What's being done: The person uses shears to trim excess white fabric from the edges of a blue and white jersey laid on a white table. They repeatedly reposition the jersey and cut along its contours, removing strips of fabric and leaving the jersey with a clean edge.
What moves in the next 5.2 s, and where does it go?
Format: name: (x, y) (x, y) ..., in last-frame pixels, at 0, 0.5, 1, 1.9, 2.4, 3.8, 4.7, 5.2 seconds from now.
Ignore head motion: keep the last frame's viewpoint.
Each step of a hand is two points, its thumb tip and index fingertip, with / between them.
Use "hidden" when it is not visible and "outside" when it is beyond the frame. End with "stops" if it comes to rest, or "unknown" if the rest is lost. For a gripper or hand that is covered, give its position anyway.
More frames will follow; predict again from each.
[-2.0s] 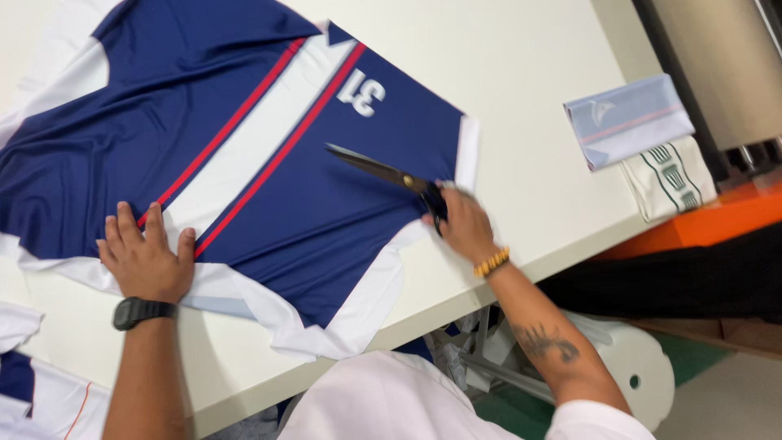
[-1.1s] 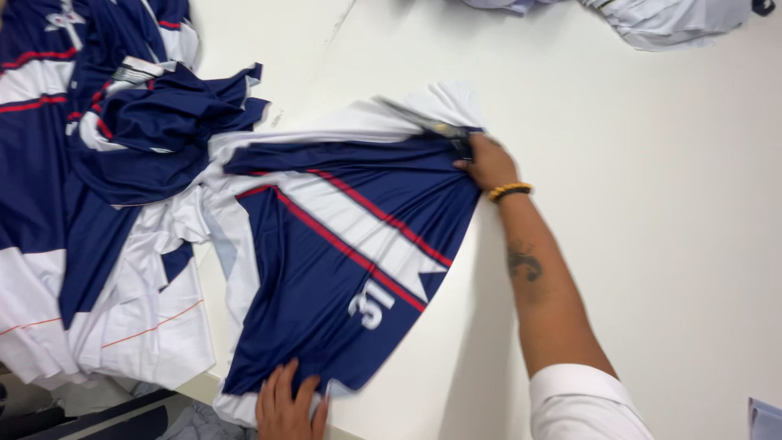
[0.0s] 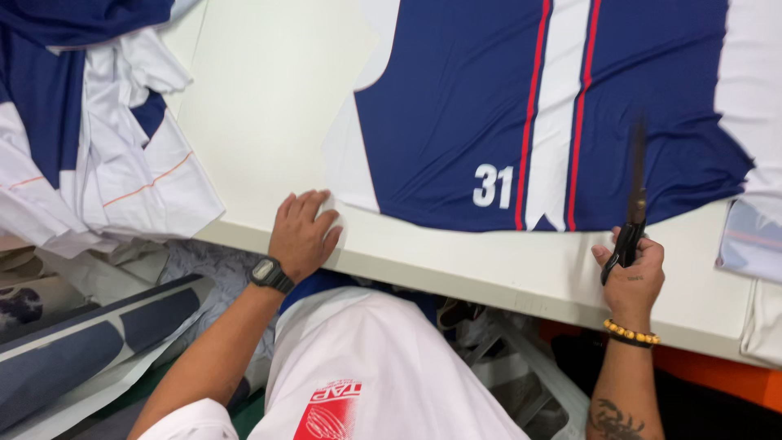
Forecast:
large black shears: (637, 204) (530, 332) (475, 354) (394, 429) (354, 382) (345, 310) stops
navy jersey panel numbered 31: (556, 86) (532, 147) (520, 156) (507, 158) (470, 178) (423, 204) stops
left hand: (340, 233)/(336, 215) (350, 186)/(344, 183) (348, 279)/(350, 261) (471, 313)/(481, 265) (331, 280)/(348, 256) (326, 274)/(343, 248) stops
right hand: (592, 249)/(628, 244) (492, 375)/(498, 348) (435, 406)/(439, 383) outside/(354, 433) (334, 430)/(324, 421) (318, 350)/(310, 358) stops

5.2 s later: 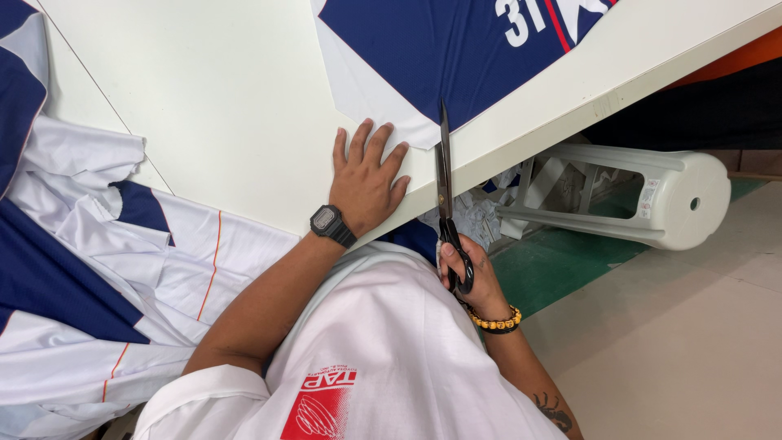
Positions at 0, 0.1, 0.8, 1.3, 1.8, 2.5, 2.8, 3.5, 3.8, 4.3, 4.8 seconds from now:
large black shears: (445, 198) (444, 198) (448, 199) (458, 200) (493, 192) (498, 162) (496, 160) (497, 158) (496, 156) (497, 157) (482, 138)
navy jersey panel numbered 31: (458, 37) (457, 37) (456, 34) (464, 24) outside outside outside outside outside outside outside
left hand: (404, 181)/(403, 146) (404, 181)/(402, 146) (400, 183)/(398, 150) (424, 138)/(419, 138) (443, 150)/(435, 147) (444, 147)/(437, 149) (445, 146)/(438, 150) (443, 146)/(436, 148) (443, 145)/(436, 147) (443, 131)/(419, 124) (430, 123)/(399, 109)
right hand: (444, 243)/(441, 258) (444, 243)/(441, 258) (459, 244)/(447, 257) (479, 246)/(463, 258) (538, 227)/(525, 241) (543, 197)/(539, 209) (539, 196)/(537, 206) (533, 196)/(542, 201) (530, 196)/(541, 201) (530, 193)/(542, 201) (511, 175)/(525, 184)

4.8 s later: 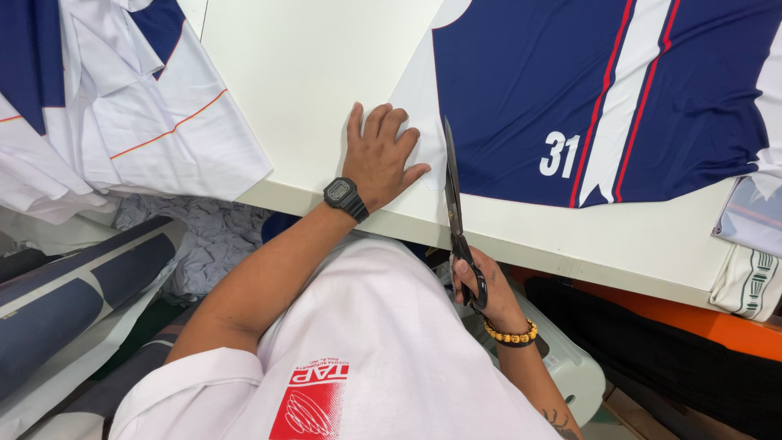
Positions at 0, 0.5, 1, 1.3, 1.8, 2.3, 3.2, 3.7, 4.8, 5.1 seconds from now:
large black shears: (455, 213) (457, 208) (456, 209) (457, 209) (454, 184) (451, 179) (451, 157) (447, 151) (444, 119) (443, 113)
navy jersey panel numbered 31: (605, 79) (607, 79) (611, 79) (612, 68) (611, 62) (613, 62) (611, 49) (610, 46) (620, 19) (618, 15)
right hand: (457, 258)/(457, 273) (467, 255)/(457, 267) (457, 253)/(458, 270) (454, 252)/(460, 272) (459, 222)/(457, 246) (453, 218)/(451, 241) (458, 195)/(453, 221) (453, 186)/(450, 216) (457, 152)/(447, 182) (459, 145)/(449, 176)

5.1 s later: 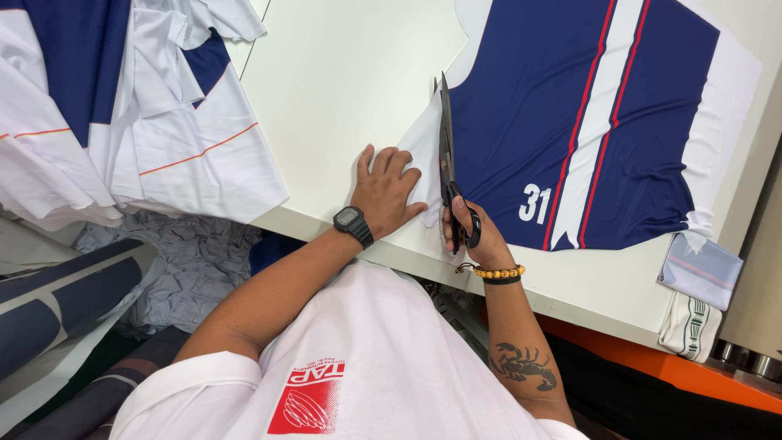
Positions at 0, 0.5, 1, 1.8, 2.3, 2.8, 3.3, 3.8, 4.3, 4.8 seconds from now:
large black shears: (447, 165) (444, 164) (469, 198) (495, 268) (519, 276) (472, 245) (476, 291) (607, 199) (648, 171) (488, 283)
navy jersey panel numbered 31: (593, 108) (590, 105) (617, 117) (649, 159) (662, 141) (631, 187) (641, 183) (585, 110) (638, 76) (579, 172)
white fabric offcut: (422, 153) (419, 152) (362, 210) hidden hidden hidden hidden hidden hidden hidden
left hand: (422, 209)/(414, 178) (422, 208)/(413, 177) (351, 240)/(345, 239) (468, 15)/outside outside (449, 41)/outside (428, 105)/(453, 45) (578, 44)/(592, 23) outside (398, 87)/(410, 40)
right hand: (460, 194)/(447, 219) (450, 195)/(446, 222) (457, 248)/(469, 255) (491, 306)/(515, 290) (510, 307)/(532, 294) (447, 277)/(473, 276) (439, 309)/(469, 316) (575, 208)/(591, 220) (606, 183)/(624, 196) (455, 301)/(478, 308)

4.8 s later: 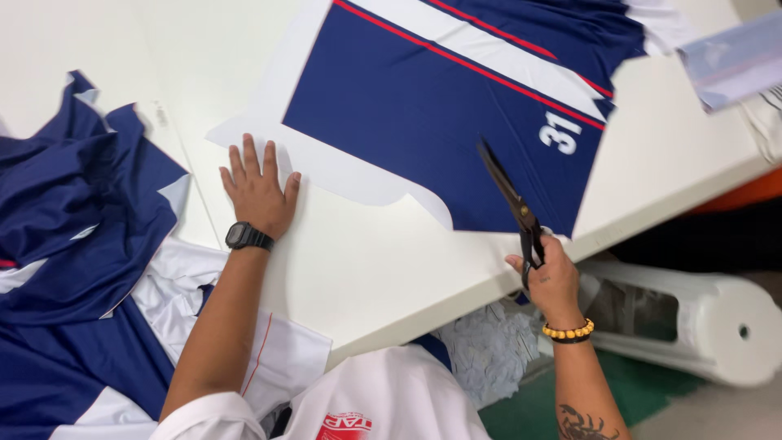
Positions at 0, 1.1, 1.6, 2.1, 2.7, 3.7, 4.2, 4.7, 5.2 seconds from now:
large black shears: (523, 213) (456, 279) (453, 278) (454, 278) (465, 278) (474, 276) (461, 281) (460, 266) (457, 262)
navy jersey panel numbered 31: (464, 73) (431, 139) (432, 146) (430, 145) (433, 147) (428, 146) (414, 138) (446, 148) (449, 148)
left hand: (296, 174)/(268, 139) (420, 225)/(418, 192) (419, 227)/(418, 193) (419, 226)/(418, 193) (418, 227)/(416, 194) (417, 226)/(415, 191) (417, 221)/(414, 223) (423, 224)/(417, 226) (425, 223)/(418, 224)
right hand: (508, 256)/(537, 241) (460, 322)/(455, 332) (459, 318)/(453, 328) (458, 316)/(459, 331) (469, 319)/(481, 335) (485, 313)/(492, 324) (488, 326)/(486, 340) (480, 304)/(481, 316) (476, 298)/(479, 312)

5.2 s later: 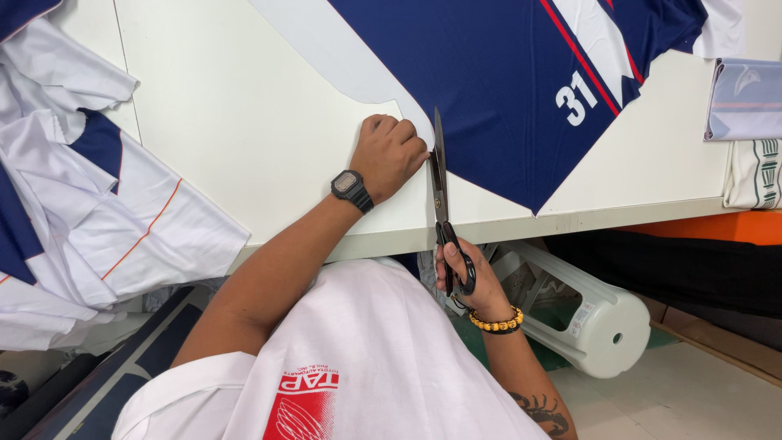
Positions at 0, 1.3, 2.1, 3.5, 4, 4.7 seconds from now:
large black shears: (441, 204) (460, 185) (473, 172) (460, 135) (462, 135) (444, 118)
navy jersey panel numbered 31: (525, 67) (523, 31) (529, 12) outside outside outside
left hand: (426, 154)/(418, 152) (415, 142)/(406, 144) (411, 139)/(401, 143) (414, 109)/(382, 91) (411, 110)/(373, 82) (413, 112)/(373, 84)
right hand: (448, 242)/(437, 260) (469, 227)/(481, 242) (491, 214)/(504, 222) (483, 173)/(498, 188) (484, 173)/(503, 184) (473, 147)/(490, 165)

